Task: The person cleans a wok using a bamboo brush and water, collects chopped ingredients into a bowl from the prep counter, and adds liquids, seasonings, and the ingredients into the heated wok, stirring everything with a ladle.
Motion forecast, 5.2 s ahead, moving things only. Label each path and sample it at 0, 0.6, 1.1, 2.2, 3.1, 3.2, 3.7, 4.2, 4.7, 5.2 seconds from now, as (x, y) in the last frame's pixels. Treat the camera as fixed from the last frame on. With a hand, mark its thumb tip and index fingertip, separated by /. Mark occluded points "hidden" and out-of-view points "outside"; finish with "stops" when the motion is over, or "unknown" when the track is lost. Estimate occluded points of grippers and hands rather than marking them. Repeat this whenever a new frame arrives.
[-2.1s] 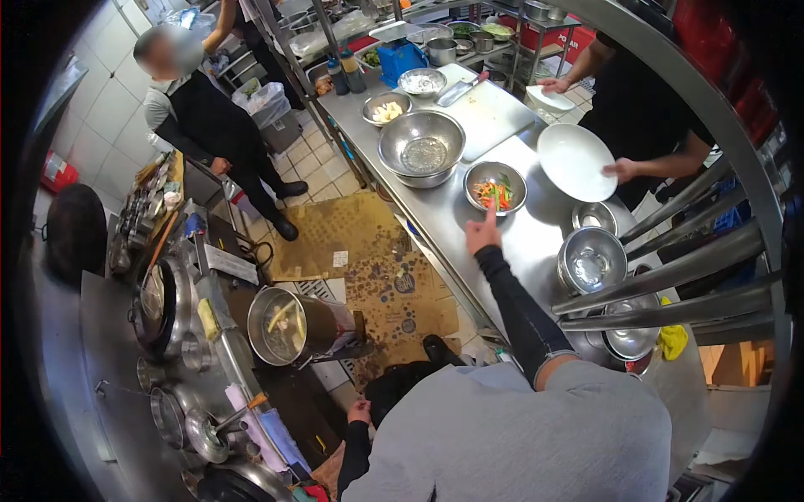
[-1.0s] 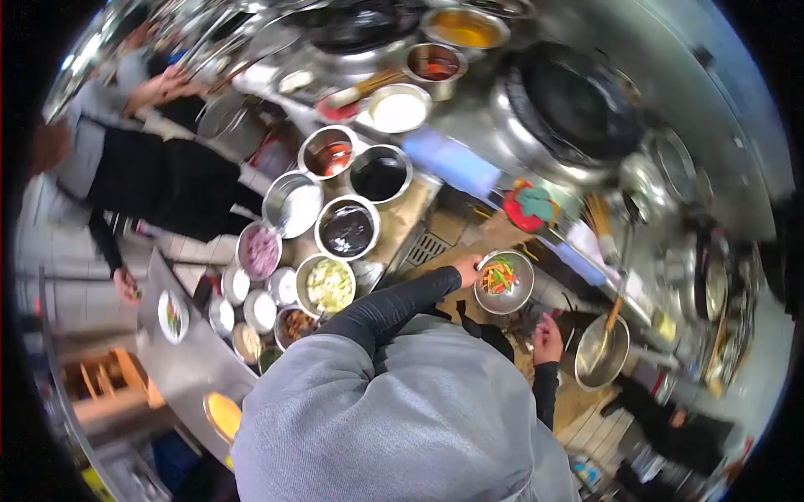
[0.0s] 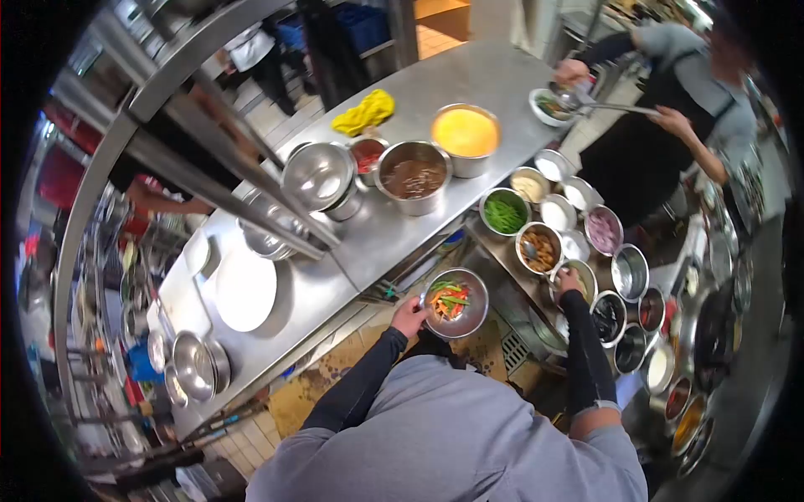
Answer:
small steel mixing bowl: (454, 302) (451, 268) (473, 266) (461, 275) (463, 268) (464, 269) (468, 260) (486, 258) (471, 262) (469, 258)
metal serving spoon: (536, 256) (536, 256) (536, 256) (546, 249) (540, 251) (542, 252) (539, 255) (558, 254) (544, 257) (537, 252)
left hand: (430, 309)/(428, 307) (427, 272)/(425, 272) (450, 269)/(450, 266) (440, 279)/(439, 276) (443, 271)/(439, 272) (444, 271)/(440, 272) (448, 266)/(446, 266) (463, 264)/(463, 260) (449, 268)/(447, 267) (446, 264)/(444, 263)
right hand: (556, 289)/(556, 274) (553, 291)/(555, 279) (574, 282)/(576, 279) (568, 245)/(560, 248) (552, 248)/(548, 249) (553, 247)/(548, 249) (567, 252)/(558, 252) (581, 252)/(574, 253) (568, 252)/(560, 253) (558, 247)/(552, 248)

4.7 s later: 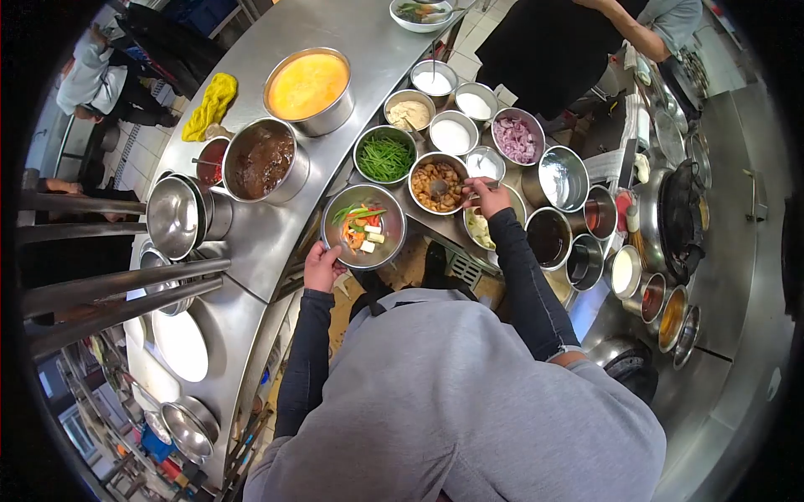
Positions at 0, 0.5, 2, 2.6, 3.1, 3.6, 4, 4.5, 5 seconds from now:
small steel mixing bowl: (364, 226) (361, 223) (234, 365) (211, 395) hidden hidden hidden hidden hidden
long steel ladle with wooden grip: hidden hidden hidden hidden hidden (525, 489) (510, 480) (587, 497) (664, 385)
metal serving spoon: (452, 187) (442, 184) (492, 211) stops
left hand: (338, 248)/(335, 248) (334, 243)/(332, 243) (243, 395)/(242, 389) (287, 379)/(294, 381) (351, 302)/(349, 303) (459, 268)/(454, 265) (485, 303)/(483, 306) (446, 300)/(454, 297) (484, 307)/(480, 308)
right hand: (476, 180)/(467, 182) (462, 178)/(456, 180) (426, 337)/(426, 336) (444, 336)/(445, 333) outside (521, 417)/(522, 413) (468, 467)/(464, 471) (538, 492)/(540, 491) (630, 400)/(630, 400)

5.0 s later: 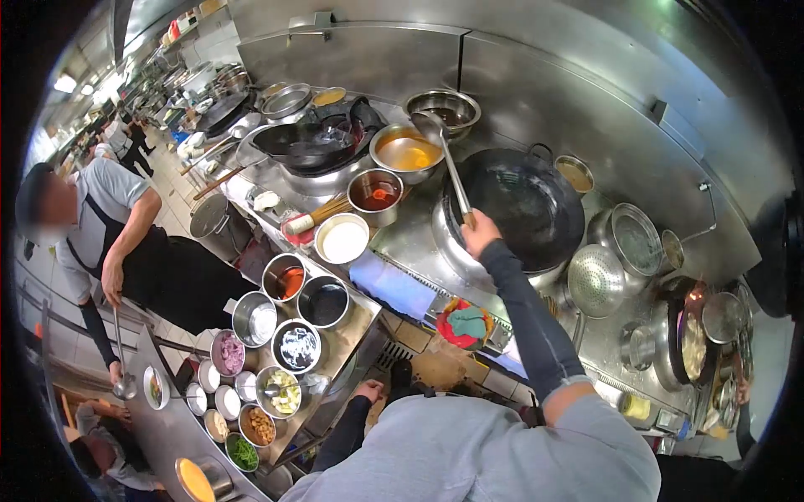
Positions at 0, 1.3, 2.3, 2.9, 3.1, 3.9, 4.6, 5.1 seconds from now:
long steel ladle with wooden grip: (450, 169) (514, 230) (384, 221) (406, 210) (477, 235) (556, 264) (540, 214) (544, 218)
left hand: (379, 388)/(382, 389) (379, 376)/(377, 377) (367, 400)/(368, 398) (368, 393)/(369, 390) (368, 390)/(369, 390) (380, 380)/(380, 381) outside unknown
right hand: (466, 227)/(469, 223) (533, 310)/(527, 296) (414, 243)/(405, 244) (445, 240)/(425, 239) (496, 303)/(481, 284) (564, 313)/(558, 309) (581, 267)/(564, 260) unknown

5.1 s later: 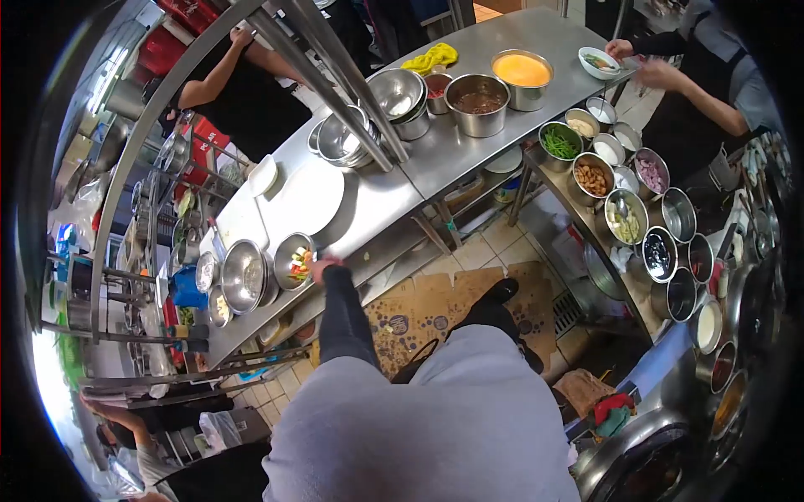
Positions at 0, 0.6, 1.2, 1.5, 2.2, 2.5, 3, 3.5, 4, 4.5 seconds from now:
small steel mixing bowl: (440, 286) (620, 312) (681, 484) (671, 500) outside (689, 440) hidden hidden hidden hidden
brown cloth: (582, 389) hidden hidden hidden hidden hidden hidden hidden hidden (581, 370)

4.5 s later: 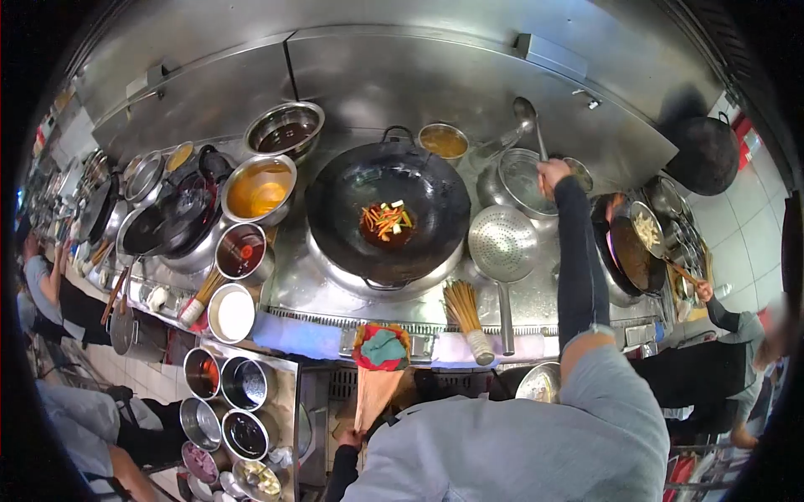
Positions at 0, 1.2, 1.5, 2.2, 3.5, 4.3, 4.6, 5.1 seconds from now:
long steel ladle with wooden grip: (539, 138) (262, 341) (262, 341) (259, 341) (413, 265) (425, 265) (399, 269) (418, 267)
left hand: (363, 429)/(361, 430) (241, 341)/(217, 342) (241, 342)/(217, 343) (231, 346)/(216, 344) (390, 291)/(386, 291) (388, 291)/(386, 290) (387, 293)/(386, 289) (391, 301)/(391, 293)
right hand: (536, 166)/(539, 175) (324, 378)/(309, 353) (329, 382)/(315, 359) (329, 376)/(315, 368) (436, 334)/(440, 311) (452, 333)/(455, 312) (445, 341)/(447, 320) (459, 339)/(459, 316)

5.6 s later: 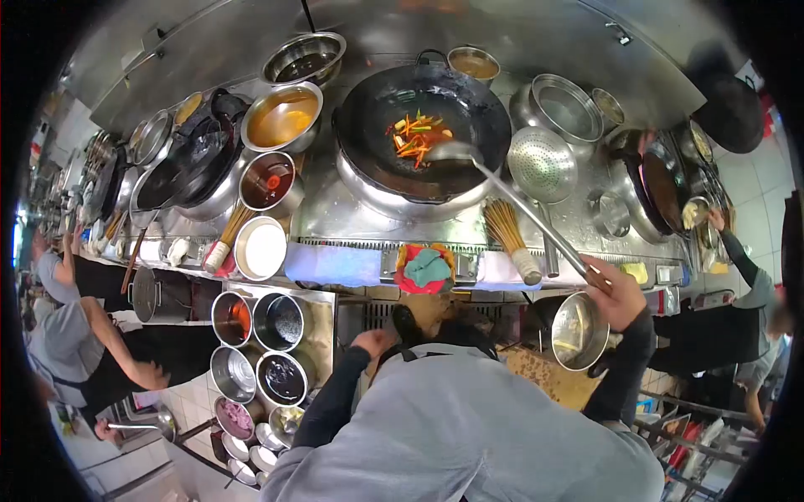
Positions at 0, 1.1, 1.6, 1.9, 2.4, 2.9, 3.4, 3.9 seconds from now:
long steel ladle with wooden grip: (518, 203) (461, 162) (441, 173) (474, 161) (467, 161) (457, 173) (455, 187) (450, 185)
left hand: (388, 339)/(385, 337) (379, 373)/(378, 374) (376, 349)/(375, 347) (376, 340)/(375, 340) (373, 352)/(370, 350) (372, 348)/(370, 347) (365, 342)/(365, 342) (364, 342)/(362, 343)
right hand: (589, 287)/(582, 255) (493, 227)/(491, 204) (480, 240)/(481, 217) (506, 234)/(504, 208) (495, 228)/(496, 203) (491, 243)/(491, 219) (499, 261)/(497, 233) (500, 254)/(498, 225)

